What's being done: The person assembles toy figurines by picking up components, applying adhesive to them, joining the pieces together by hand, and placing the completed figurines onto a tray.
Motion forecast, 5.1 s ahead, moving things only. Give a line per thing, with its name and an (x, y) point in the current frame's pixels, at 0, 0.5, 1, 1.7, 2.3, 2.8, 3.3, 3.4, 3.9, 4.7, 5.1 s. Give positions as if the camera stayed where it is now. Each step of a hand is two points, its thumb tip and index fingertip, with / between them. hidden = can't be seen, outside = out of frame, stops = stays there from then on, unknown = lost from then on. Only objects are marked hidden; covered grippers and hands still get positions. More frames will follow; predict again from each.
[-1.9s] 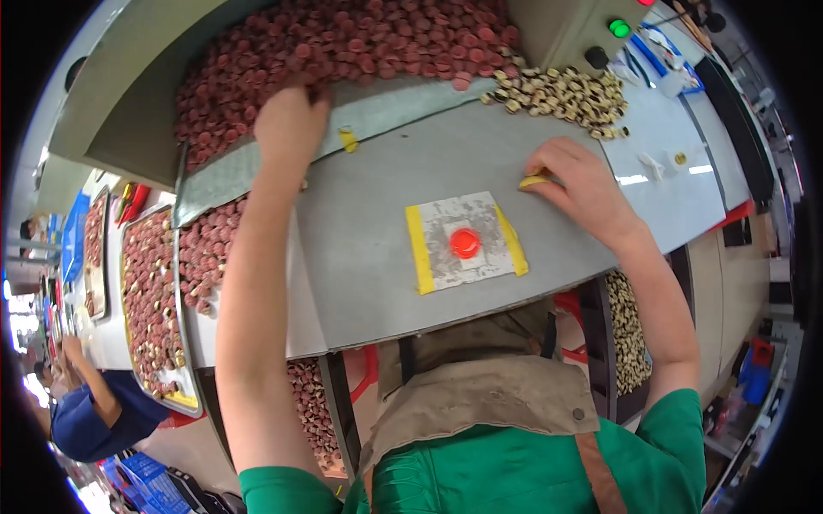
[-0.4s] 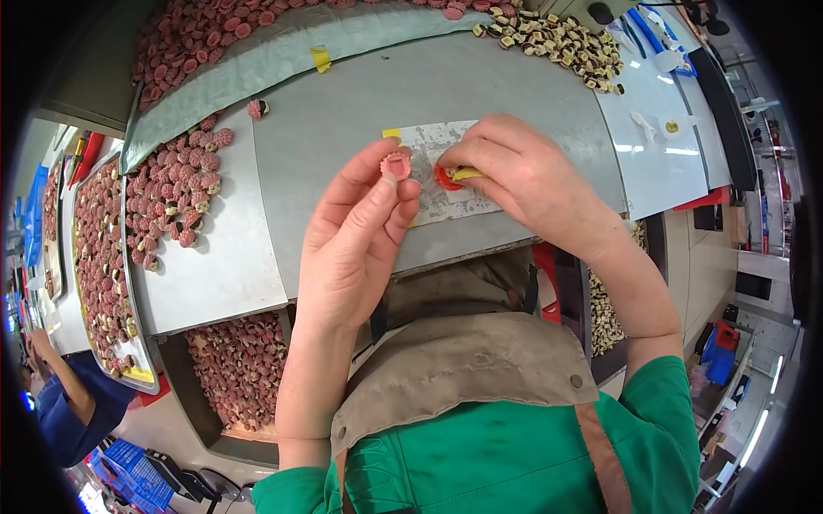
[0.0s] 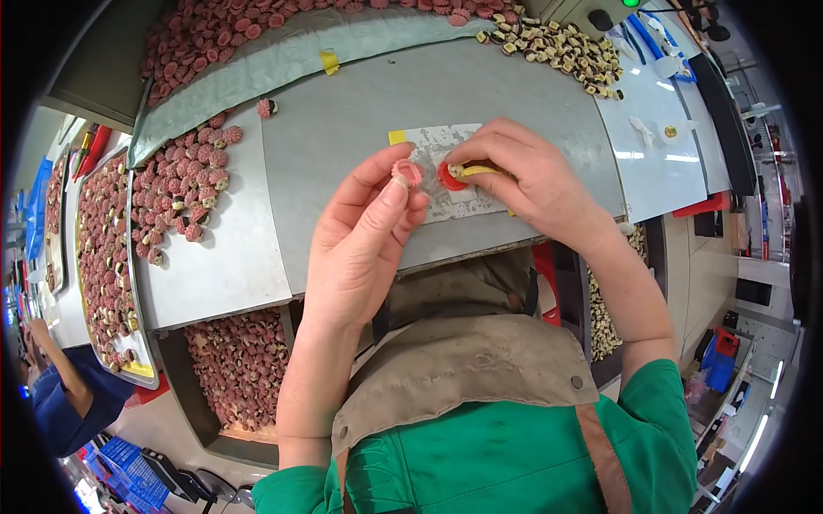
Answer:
pink figurine hat: (406, 173) (424, 177) (436, 188) (344, 179) hidden hidden hidden hidden hidden hidden hidden
cream and black figurine head: (455, 170) (435, 178) (450, 188) (356, 181) hidden hidden hidden hidden hidden hidden hidden
cream and black figurine head: hidden hidden hidden hidden hidden (546, 100) (553, 112) (542, 116) (536, 119) (524, 127) (456, 172)
left hand: (389, 183)/(403, 149) (403, 177)/(424, 155) (427, 183)/(426, 148) (337, 186)/(311, 142) (95, 257)/(74, 233) unknown
right hand: (477, 177)/(462, 159) (457, 182)/(441, 160) (448, 209)/(448, 169) (464, 184)/(459, 144) (520, 53)/(521, 37) (545, 110)/(546, 93) (551, 128)/(553, 100) (538, 139)/(541, 107) (545, 131)/(543, 112) (540, 138)/(531, 122) (480, 182)/(463, 161)

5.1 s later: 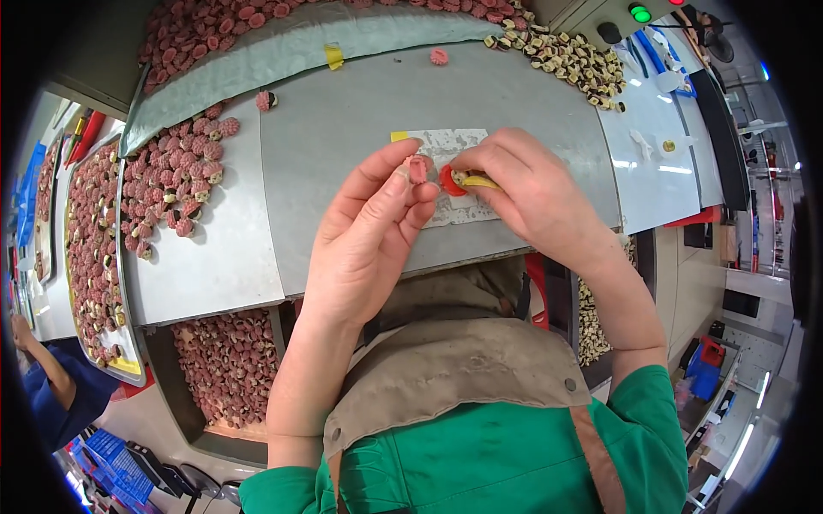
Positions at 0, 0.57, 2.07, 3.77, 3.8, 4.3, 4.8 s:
pink figurine hat: (417, 170) (420, 178) (454, 201) hidden hidden hidden hidden
cream and black figurine head: (459, 177) (456, 175) (463, 207) hidden hidden hidden hidden
pink figurine hat: (438, 57) (438, 57) (438, 57) (438, 57) (437, 55) (386, 138) (408, 173)
cream and black figurine head: hidden hidden hidden (533, 84) (528, 86) (528, 107) (522, 109)
left hand: (392, 179)/(412, 144) (392, 180)/(415, 151) (470, 218)/(430, 146) (397, 69)/(402, 44) (419, 65)/(424, 42) (385, 135)/(392, 116) (388, 175)/(403, 141)
right hand: (482, 189)/(467, 167) (477, 186)/(465, 163) (458, 211)/(459, 194) (545, 93)/(544, 77) (544, 100)/(541, 83) (540, 116)/(526, 96) (529, 120)/(521, 95)

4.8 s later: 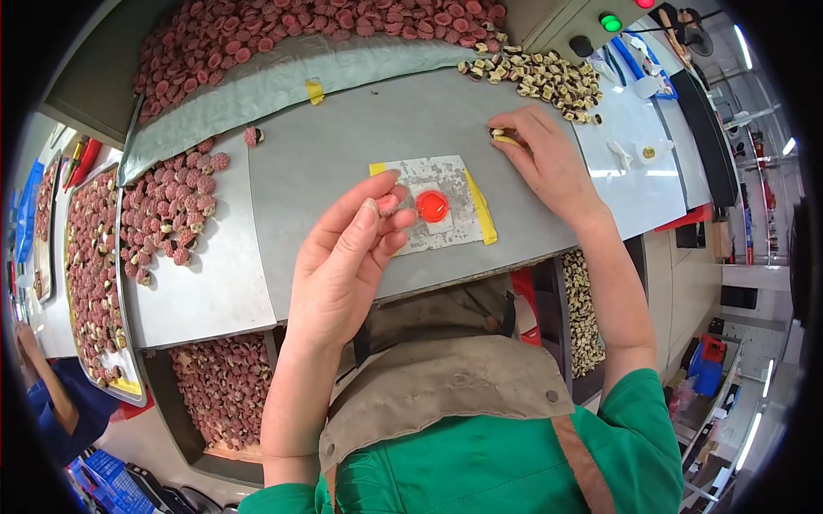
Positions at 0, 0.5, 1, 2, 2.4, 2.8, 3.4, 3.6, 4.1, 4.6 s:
pink figurine hat: (387, 203) (377, 203) (380, 199) (409, 208) (413, 211) (425, 220) hidden hidden hidden hidden
cream and black figurine head: (496, 134) (495, 143) (431, 207) (417, 206) (417, 212) (431, 225) hidden hidden hidden hidden
cream and black figurine head: hidden hidden hidden hidden hidden hidden hidden (480, 73) (472, 142) (475, 142)
left hand: (366, 207)/(381, 173) (344, 211)/(368, 176) (359, 215)/(369, 174) (384, 216)/(398, 189) (397, 224)/(395, 191) (429, 234)/(393, 170) (101, 269)/(97, 259) (100, 269)/(88, 259) (275, 51)/(262, 52) (331, 172)/(340, 146)
right hand: (504, 144)/(495, 121) (511, 151)/(500, 136) (454, 215)/(438, 194) (435, 217)/(420, 191) (423, 234)/(419, 198) (426, 237)/(425, 210) (493, 93)/(493, 71) (487, 81)/(488, 66) (496, 159)/(479, 135) (492, 152)/(482, 135)

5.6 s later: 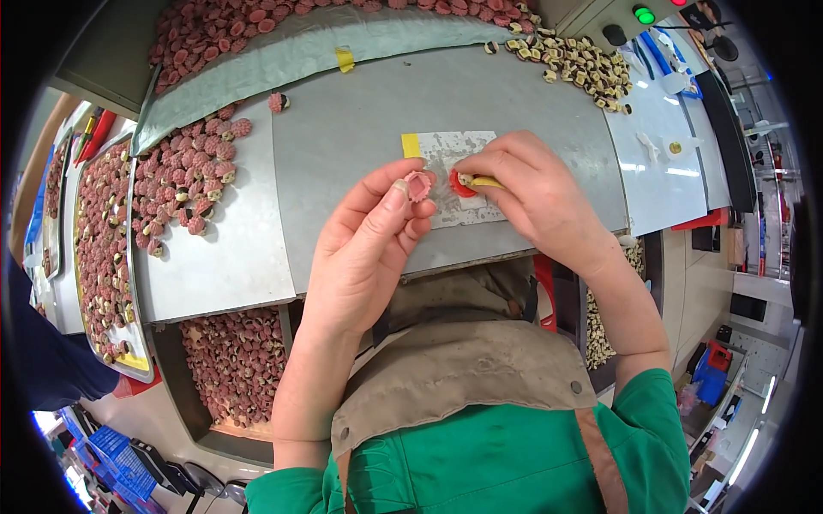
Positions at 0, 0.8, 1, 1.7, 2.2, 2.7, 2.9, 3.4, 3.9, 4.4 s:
pink figurine hat: (417, 186) (421, 181) (432, 197) (285, 182) hidden hidden hidden hidden hidden hidden
cream and black figurine head: (464, 179) (432, 179) (445, 195) (297, 184) hidden hidden hidden hidden hidden hidden
pink figurine hat: hidden hidden hidden hidden hidden hidden hidden (218, 101) (423, 189) (416, 185)
cream and black figurine head: hidden hidden hidden hidden hidden (518, 120) (527, 128) (526, 126) (472, 177) (469, 178)
left hand: (390, 190)/(411, 160) (407, 197)/(408, 157) (417, 198)/(400, 146) (265, 194)/(254, 161) (107, 225)/(98, 218) (195, 76)/(185, 68) (197, 74)/(195, 65) (221, 95)/(229, 79) (410, 192)/(432, 164) (410, 194)/(427, 161)
right hand: (489, 188)/(472, 168) (440, 202)/(436, 165) (437, 212)/(435, 170) (474, 165)/(466, 130) (515, 95)/(512, 86) (533, 127)/(526, 109) (542, 133)/(534, 116) (545, 135)/(537, 117) (489, 186)/(481, 166) (485, 187)/(474, 169)

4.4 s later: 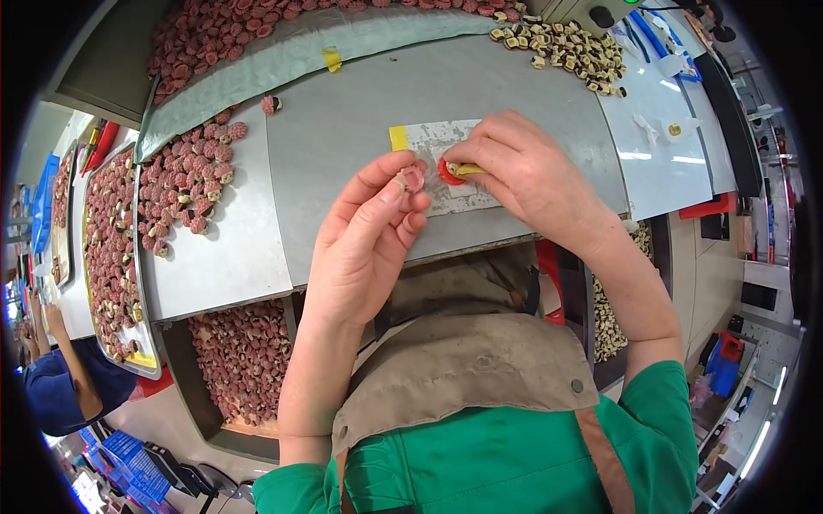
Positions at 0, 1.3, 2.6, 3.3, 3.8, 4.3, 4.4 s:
pink figurine hat: (410, 179) (424, 179) hidden (145, 343) stops
cream and black figurine head: (454, 167) (436, 176) hidden hidden hidden hidden hidden
pink figurine hat: hidden hidden hidden hidden hidden (342, 83) (361, 122)
cream and black figurine head: hidden hidden hidden (527, 97) (524, 108) (527, 116) (522, 117)
left hand: (390, 183)/(408, 151) (412, 178)/(425, 151) (128, 338)/(124, 335) (317, 33)/(300, 27) (358, 15)/(349, 4) (327, 86)/(339, 68) (337, 116)/(357, 97)
right hand: (471, 174)/(458, 157) (449, 193)/(447, 160) (547, 81)/(541, 65) (531, 111)/(528, 93) (527, 125)/(524, 103) (534, 130)/(532, 106) (533, 131)/(531, 110)

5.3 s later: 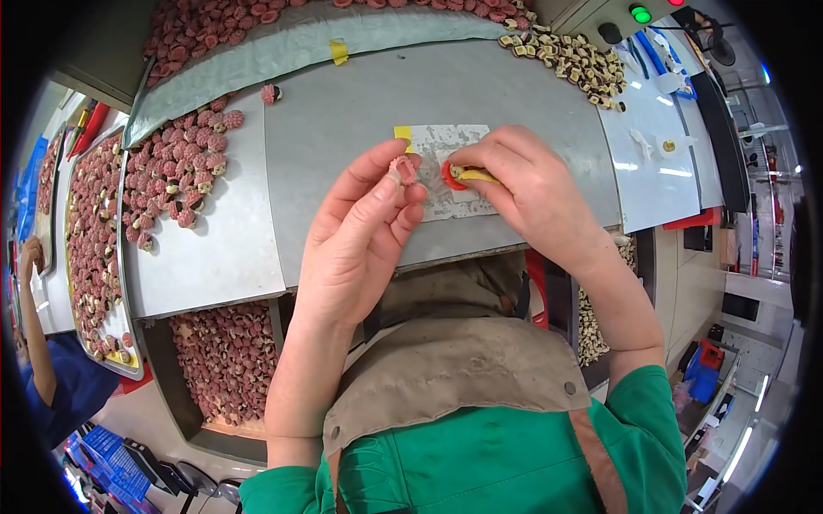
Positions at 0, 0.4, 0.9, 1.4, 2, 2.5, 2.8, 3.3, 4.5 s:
pink figurine hat: (391, 155) (401, 171) (401, 173) (409, 176) (413, 177) (437, 189) (443, 197) (388, 203) (457, 210)
cream and black figurine head: (457, 172) (454, 171) (455, 171) (457, 170) (424, 178) (450, 189) (452, 203) (399, 202) (465, 219)
right hand: (476, 182)/(465, 162) (478, 179)/(459, 162) (480, 184)/(465, 164) (478, 179)/(465, 160) (444, 186)/(432, 157) (439, 214)/(444, 170) (443, 215)/(446, 185) (449, 226)/(441, 175) (454, 246)/(458, 191)

